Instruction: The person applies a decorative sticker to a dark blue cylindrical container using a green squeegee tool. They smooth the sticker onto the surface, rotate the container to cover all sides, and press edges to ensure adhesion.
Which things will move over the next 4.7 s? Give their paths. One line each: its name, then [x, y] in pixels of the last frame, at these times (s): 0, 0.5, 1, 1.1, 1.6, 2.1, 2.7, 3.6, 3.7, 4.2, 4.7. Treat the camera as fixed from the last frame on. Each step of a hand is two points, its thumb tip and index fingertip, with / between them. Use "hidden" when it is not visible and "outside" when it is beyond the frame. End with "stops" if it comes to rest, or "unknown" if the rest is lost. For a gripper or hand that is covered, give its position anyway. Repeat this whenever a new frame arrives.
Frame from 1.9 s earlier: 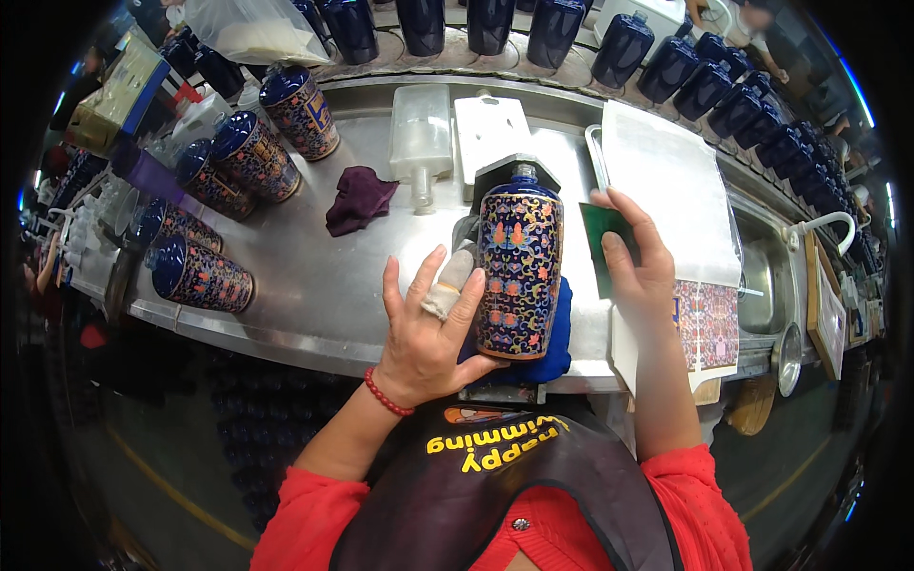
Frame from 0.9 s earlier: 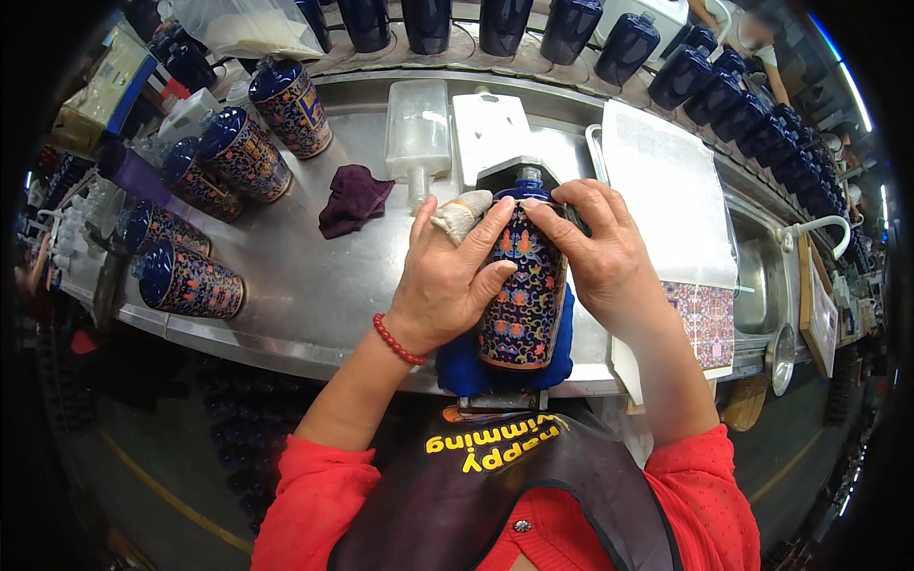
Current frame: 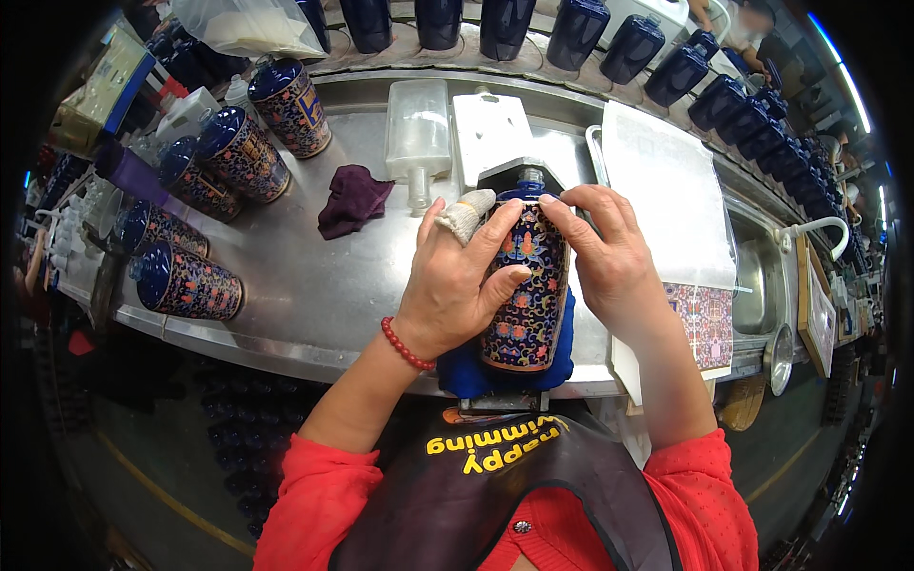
left hand: [529, 277]/[516, 200] [530, 273]/[515, 200] [521, 255]/[502, 195] [523, 259]/[504, 198] [537, 266]/[519, 203] [544, 276]/[530, 207] [487, 218]/[493, 196] [498, 218]/[512, 197] [497, 217]/[511, 196] [495, 216]/[515, 199] [494, 215]/[503, 201]
right hand: [578, 244]/[550, 202] [580, 247]/[551, 203] [586, 245]/[557, 201] [587, 244]/[557, 200] [584, 242]/[556, 197] [596, 214]/[575, 163] [557, 169]/[543, 146] [560, 173]/[538, 148] [560, 174]/[539, 149] [566, 175]/[549, 151] [563, 173]/[548, 151]

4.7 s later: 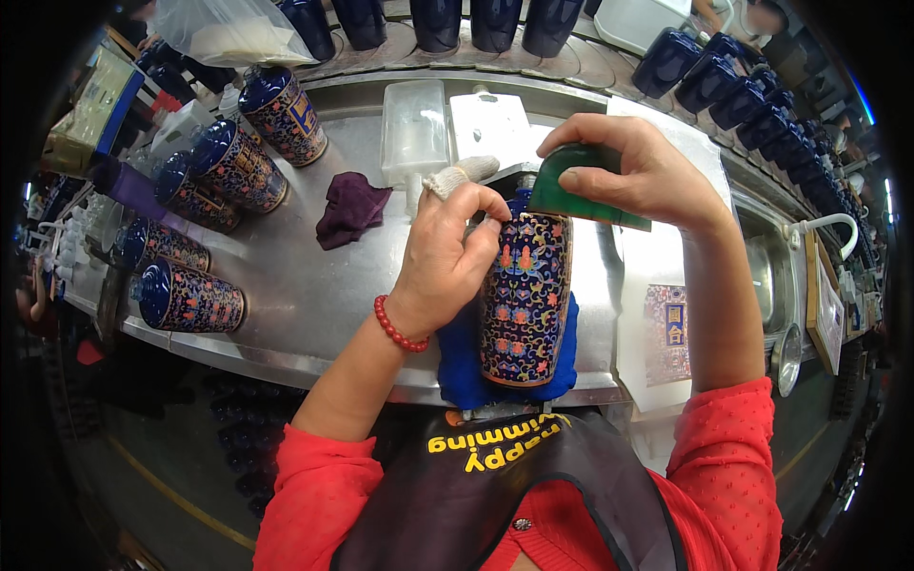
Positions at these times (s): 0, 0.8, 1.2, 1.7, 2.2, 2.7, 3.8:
green squeegee: [580, 186] [555, 193] [557, 194] [557, 195] [580, 195] [592, 203] [596, 214]
left hand: [492, 225]/[502, 211] [471, 243]/[491, 217] [468, 249]/[495, 220] [460, 248]/[488, 222] [481, 229]/[497, 212] [480, 225]/[501, 210] [489, 255]/[507, 218]
right hand: [563, 181]/[547, 157] [540, 186]/[529, 159] [541, 187]/[532, 162] [543, 184]/[533, 160] [571, 184]/[561, 158] [583, 191]/[574, 165] [587, 202]/[576, 170]

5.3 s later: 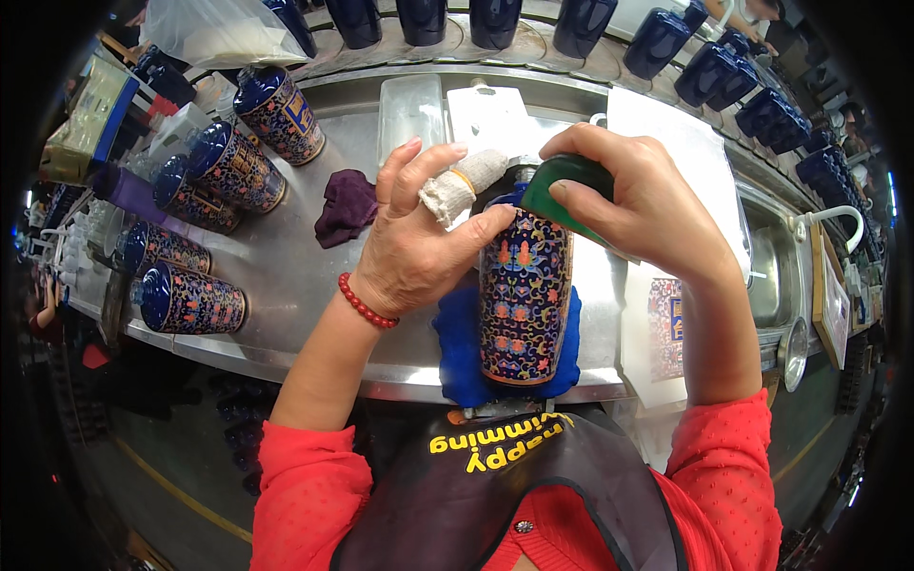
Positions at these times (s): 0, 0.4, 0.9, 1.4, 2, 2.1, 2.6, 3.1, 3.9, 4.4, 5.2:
green squeegee: [568, 197] [568, 197] [581, 199] [611, 232] hidden hidden hidden [572, 242] stops
left hand: [480, 229]/[508, 215] [474, 231]/[506, 212] [469, 235]/[507, 213] [546, 301]/[529, 200] [527, 305]/[499, 208] [531, 304]/[500, 207] [547, 323]/[496, 197] [536, 327]/[507, 226] [540, 314]/[516, 237] [538, 313]/[518, 246] [531, 308]/[505, 230]
right hand: [565, 189]/[556, 159] [567, 188]/[558, 159] [577, 190]/[566, 156] [607, 220]/[601, 188] [602, 253]/[574, 208] [594, 261]/[556, 215] [592, 260]/[558, 211] [585, 273]/[543, 228] [588, 272]/[556, 224] unknown

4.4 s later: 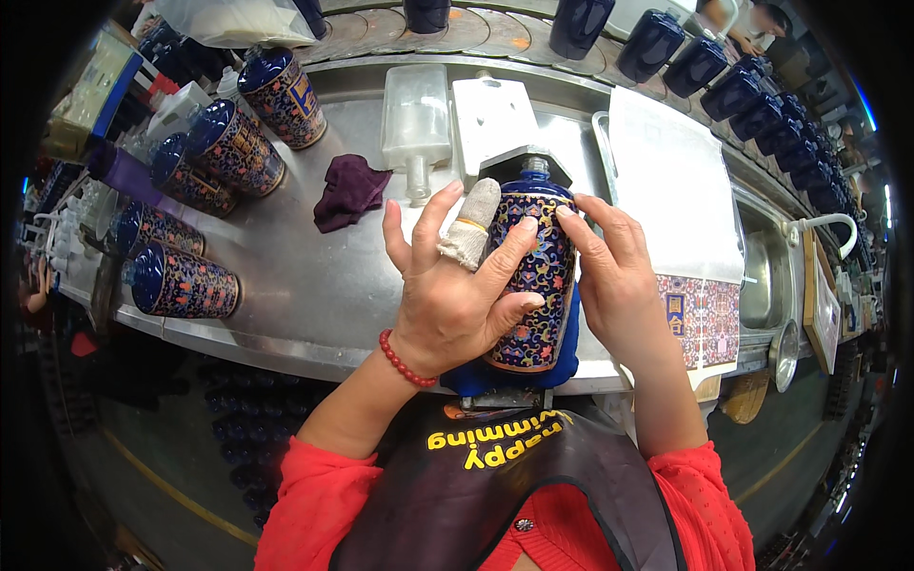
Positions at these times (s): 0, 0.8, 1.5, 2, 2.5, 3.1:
left hand: [542, 300]/[523, 233] [536, 294]/[511, 216] [537, 303]/[506, 215] [539, 305]/[505, 210] [543, 301]/[509, 202] [550, 300]/[516, 202]

